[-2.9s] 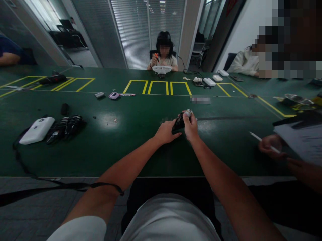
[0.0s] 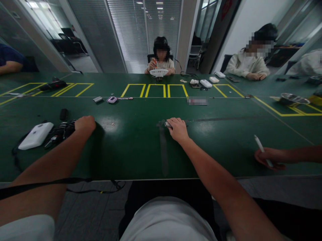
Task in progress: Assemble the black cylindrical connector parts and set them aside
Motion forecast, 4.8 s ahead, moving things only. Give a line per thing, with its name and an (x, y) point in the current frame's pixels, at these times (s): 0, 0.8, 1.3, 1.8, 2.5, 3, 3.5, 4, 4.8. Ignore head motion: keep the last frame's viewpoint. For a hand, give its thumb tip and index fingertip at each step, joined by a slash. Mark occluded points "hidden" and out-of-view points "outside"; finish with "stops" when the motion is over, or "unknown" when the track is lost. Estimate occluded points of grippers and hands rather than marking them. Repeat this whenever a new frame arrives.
left hand: (95, 124)/(93, 125) (97, 124)/(90, 122) (102, 118)/(98, 117) (160, 118)/(159, 118) (165, 125)/(163, 124) (165, 126)/(163, 124) (166, 126)/(164, 124) (166, 127)/(165, 125) (166, 129)/(167, 128)

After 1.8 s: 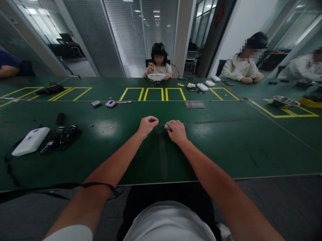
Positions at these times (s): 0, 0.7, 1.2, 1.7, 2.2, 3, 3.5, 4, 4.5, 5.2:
black cylindrical connector with silver end: (171, 127) (169, 128) (168, 128) (168, 128) (170, 129) (170, 132) (171, 132) (177, 132) (181, 133) (189, 132)
left hand: (158, 122)/(158, 121) (164, 128)/(162, 127) (163, 128)/(162, 127) (164, 129)/(162, 127) (164, 130)/(164, 128) (164, 132)/(165, 130) (164, 129)/(164, 129) (158, 125)/(159, 128) stops
right hand: (169, 129)/(166, 124) (169, 129)/(166, 124) (168, 129)/(165, 125) (168, 130)/(165, 125) (167, 131)/(164, 127) (166, 134)/(164, 129) (167, 133)/(164, 128) (171, 131)/(168, 127) (172, 131)/(170, 127) (179, 127)/(179, 124)

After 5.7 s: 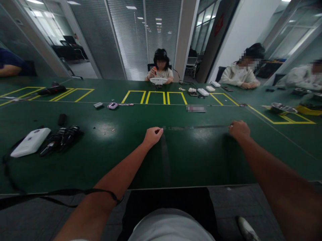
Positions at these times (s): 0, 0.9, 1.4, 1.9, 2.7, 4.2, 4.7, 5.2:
black cylindrical connector with silver end: (238, 131) (244, 132) (243, 131) (243, 131) (242, 130) (246, 133) (246, 133) hidden
left hand: (163, 129)/(163, 133) (163, 130)/(163, 133) (163, 131)/(163, 134) (162, 131)/(163, 133) (162, 131)/(163, 134) (163, 130)/(163, 132) (162, 129)/(162, 132) (129, 123)/(125, 119)

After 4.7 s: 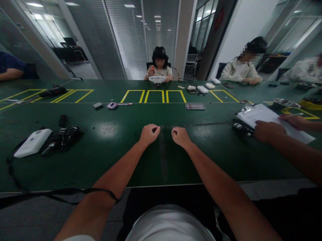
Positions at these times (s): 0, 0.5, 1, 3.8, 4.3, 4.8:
black cylindrical connector with silver rings: (54, 141) (54, 141) (56, 140) hidden hidden (99, 112)
left hand: (159, 127)/(159, 130) (126, 122)/(122, 118) (77, 137)/(57, 138) unknown
right hand: (175, 133)/(172, 136) (174, 134)/(172, 137) (174, 135)/(171, 138) (180, 123)/(175, 121) stops

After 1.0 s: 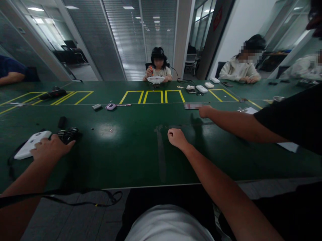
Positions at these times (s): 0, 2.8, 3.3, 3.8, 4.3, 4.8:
black cylindrical connector with silver rings: (54, 141) hidden hidden (96, 112) (149, 120) (156, 128)
right hand: (171, 135)/(169, 138) (178, 122)/(174, 121) stops

